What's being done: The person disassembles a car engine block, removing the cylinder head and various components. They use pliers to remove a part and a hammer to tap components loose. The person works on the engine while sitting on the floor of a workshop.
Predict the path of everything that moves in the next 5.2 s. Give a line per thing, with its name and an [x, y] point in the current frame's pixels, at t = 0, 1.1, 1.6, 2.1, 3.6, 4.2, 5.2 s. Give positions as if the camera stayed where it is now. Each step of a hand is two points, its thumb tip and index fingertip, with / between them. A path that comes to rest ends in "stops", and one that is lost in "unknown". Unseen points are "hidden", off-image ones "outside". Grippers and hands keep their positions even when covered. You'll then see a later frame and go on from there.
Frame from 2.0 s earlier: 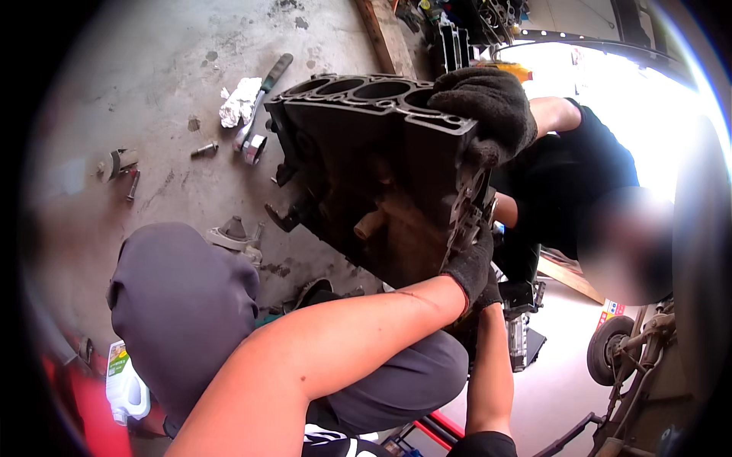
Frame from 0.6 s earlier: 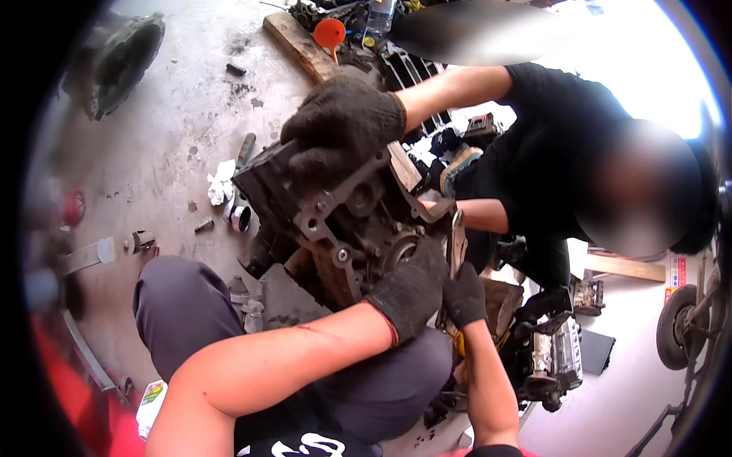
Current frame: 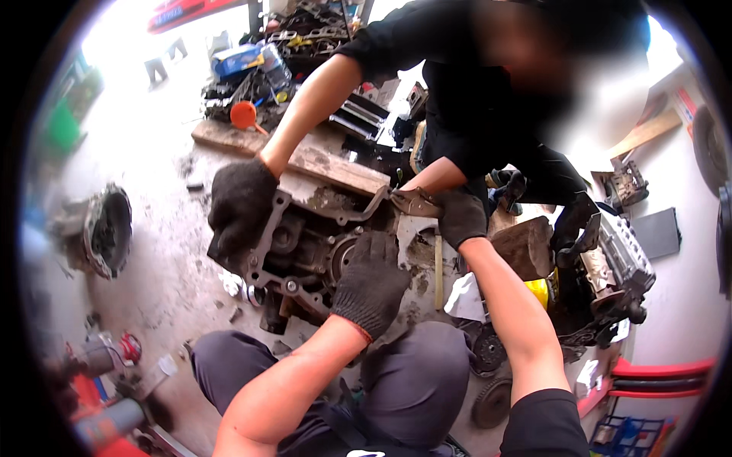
silver locking pliers: [419, 203] [385, 206] [381, 202] [382, 220] [447, 206] [445, 204] [414, 226]
left hand: [393, 276]/[391, 268] [428, 219]/[425, 211] [425, 218]/[423, 217] [410, 255]/[413, 242] [360, 238]/[350, 214] [352, 226]/[346, 205] [356, 247]/[345, 218]
right hand: [433, 213]/[434, 201] [403, 282]/[390, 284] [368, 308]/[363, 312] [418, 279]/[427, 243] [451, 216]/[454, 196] [442, 228]/[454, 212] [418, 268]/[437, 255]

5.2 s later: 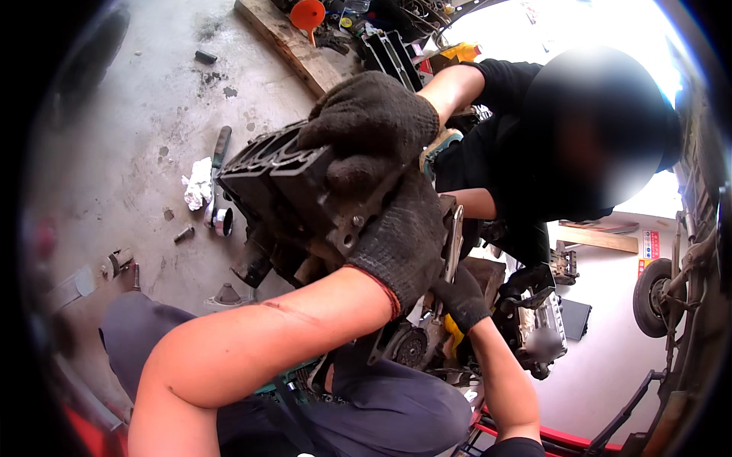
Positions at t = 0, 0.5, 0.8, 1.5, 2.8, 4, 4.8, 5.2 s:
silver locking pliers: [453, 240] [472, 230] [457, 230] [444, 229] [467, 225] [476, 288] [471, 299] [474, 295]
left hand: [449, 251]/[446, 218] [451, 262]/[449, 217] [440, 257]/[449, 210] [423, 258]/[444, 215] [431, 254]/[451, 215] [450, 261]/[448, 242] [444, 257]/[473, 235] [444, 259]/[458, 237]
right hand: [441, 278]/[457, 273] [466, 254]/[480, 246] [457, 259]/[470, 250] [454, 263]/[456, 254] [457, 250]/[471, 242] [458, 235]/[459, 222] [458, 250]/[464, 229] [460, 253]/[462, 235]

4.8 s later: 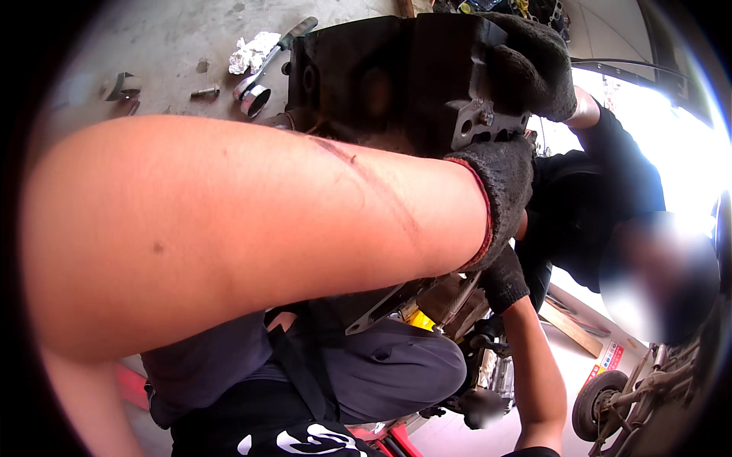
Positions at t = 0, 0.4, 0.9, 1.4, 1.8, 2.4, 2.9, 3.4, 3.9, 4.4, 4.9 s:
silver locking pliers: [460, 297] [465, 295] [507, 299] [461, 324] [407, 377] [391, 359] [394, 382] [417, 375] [442, 394] [429, 444] [391, 450]
left hand: [477, 228]/[511, 220] [484, 225]/[503, 211] [473, 217]/[475, 191] [422, 359]/[439, 320] [344, 421]/[347, 410] [324, 421]/[328, 408] [444, 374]/[432, 360] [445, 352]/[436, 336] [396, 396]/[398, 375] [368, 427]/[357, 397] outside/[290, 441]
right hand: [471, 240]/[482, 223] [470, 244]/[478, 228] [484, 290]/[502, 275] [492, 318]/[503, 309] [416, 404]/[443, 377] [373, 398]/[381, 380] [393, 403]/[386, 389] [430, 392]/[429, 386] [449, 406]/[443, 404] [441, 454]/[431, 454] outside

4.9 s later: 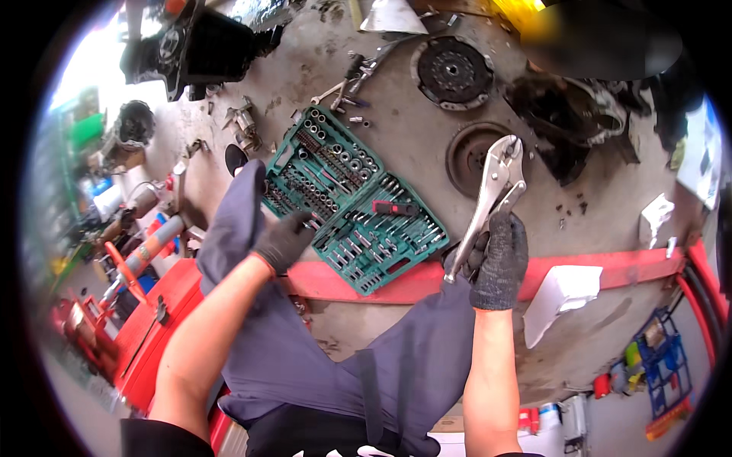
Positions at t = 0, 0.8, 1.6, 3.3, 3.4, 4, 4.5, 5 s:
silver locking pliers: [492, 197] [586, 302] [518, 224] [528, 231] stops
left hand: [315, 234]/[312, 219] [576, 334]/[570, 330] [499, 245]/[503, 235] [487, 255]/[476, 249] [489, 257]/[480, 251] [505, 159]/[503, 153] [565, 231]/[567, 227] [603, 270]/[613, 266]
right hand: [503, 212]/[493, 221] [589, 326]/[582, 325] [526, 256]/[520, 262] [518, 251]/[518, 245] [517, 242]/[517, 237] [429, 321]/[426, 329] [523, 308]/[520, 301] [601, 274]/[613, 268]

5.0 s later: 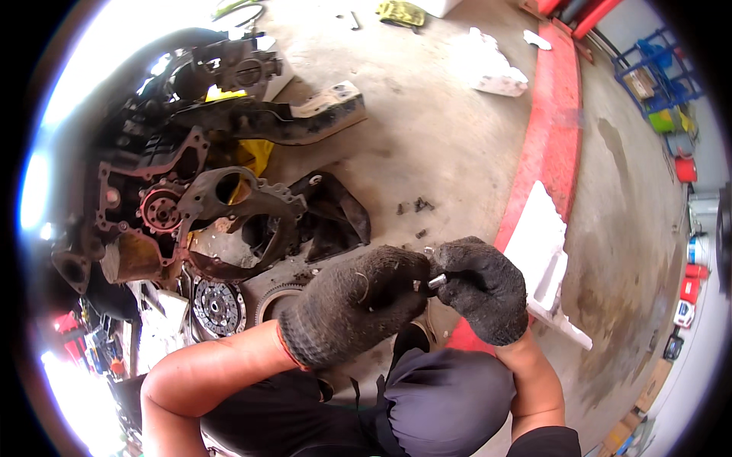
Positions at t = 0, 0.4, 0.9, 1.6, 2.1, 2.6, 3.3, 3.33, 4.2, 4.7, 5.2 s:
small metal dowel pin: [437, 281] [366, 304] [177, 263] hidden hidden [109, 213] hidden hidden hidden hidden hidden
left hand: [413, 302]/[426, 264] [356, 330]/[345, 302] [185, 287]/[175, 246] [164, 227]/[181, 226] [212, 254]/[228, 251] [243, 357]/[257, 345] [234, 353]/[248, 347] [234, 353]/[249, 346] [119, 221]/[111, 207] [125, 205]/[117, 195] [116, 219]/[109, 208]
right hand: [442, 291]/[441, 256] [376, 312]/[361, 265] [162, 265]/[182, 222] [187, 222]/[188, 203] [154, 188]/[153, 171] [112, 216]/[107, 205] [112, 219]/[106, 210] [112, 218]/[107, 210] [112, 218]/[109, 203] [196, 219]/[191, 208] [229, 358]/[214, 335]

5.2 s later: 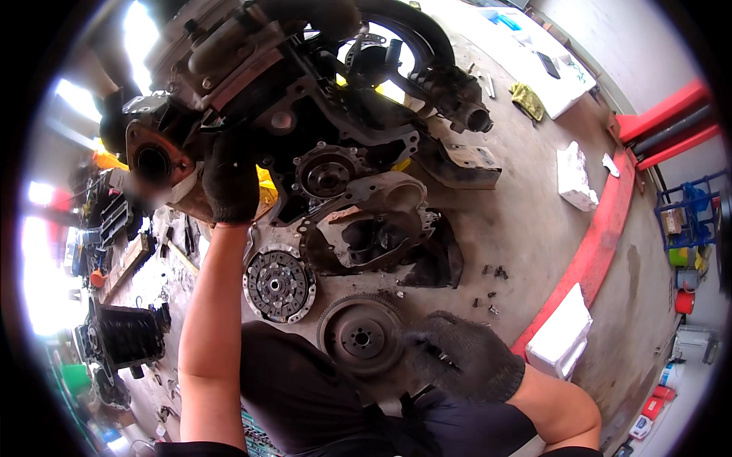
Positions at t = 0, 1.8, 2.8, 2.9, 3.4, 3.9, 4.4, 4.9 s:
wooden-handled hammer: [183, 260] [183, 260] [183, 260] [183, 260] [183, 260] [177, 255] [154, 285] [263, 309]
left hand: [246, 145]/[246, 127] [219, 135]/[226, 120] [224, 134]/[227, 123] [237, 129]/[239, 118] [248, 265]/[247, 255] [206, 261]/[205, 269] [181, 307]/[185, 312] [283, 360]/[274, 357]
right hand: [418, 359]/[410, 335] [462, 356]/[469, 353] [464, 353]/[472, 353] [473, 352]/[480, 348] [518, 264]/[518, 252] [464, 297]/[463, 287] [387, 316]/[392, 301] [250, 307]/[260, 313]

